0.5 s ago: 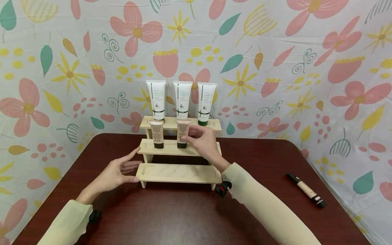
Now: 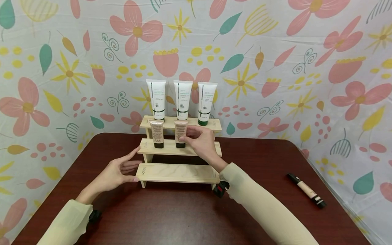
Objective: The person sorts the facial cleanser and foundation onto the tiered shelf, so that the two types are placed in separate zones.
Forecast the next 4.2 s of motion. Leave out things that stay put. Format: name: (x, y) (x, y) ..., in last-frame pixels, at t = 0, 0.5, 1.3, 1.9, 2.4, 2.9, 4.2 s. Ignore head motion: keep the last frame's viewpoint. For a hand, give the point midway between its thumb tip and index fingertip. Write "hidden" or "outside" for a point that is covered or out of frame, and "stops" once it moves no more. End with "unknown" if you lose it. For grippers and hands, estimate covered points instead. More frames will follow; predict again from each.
right hand: (188, 132) (187, 134) (199, 138) (232, 153) (263, 165) (283, 174) (316, 187)

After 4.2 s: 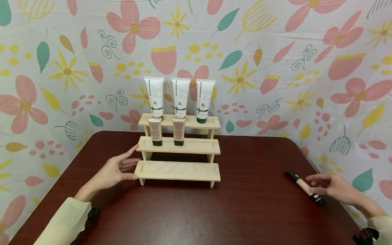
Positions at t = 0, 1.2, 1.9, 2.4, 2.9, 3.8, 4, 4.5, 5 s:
slim black and beige striped foundation tube: (304, 186) (301, 187) (297, 186) (295, 187) (289, 186) (269, 175) (264, 173) (252, 166) (242, 159)
right hand: (315, 184) (311, 186) (306, 185) (302, 185) (295, 184) (276, 177) (271, 175) (259, 169) (248, 161)

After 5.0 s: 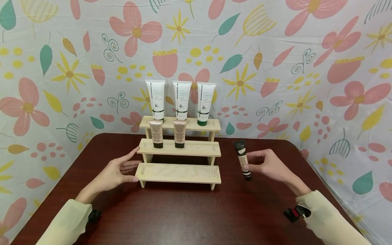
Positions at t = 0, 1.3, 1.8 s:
slim black and beige striped foundation tube: (243, 161) (216, 136) (208, 133)
right hand: (249, 163) (222, 139) (212, 137)

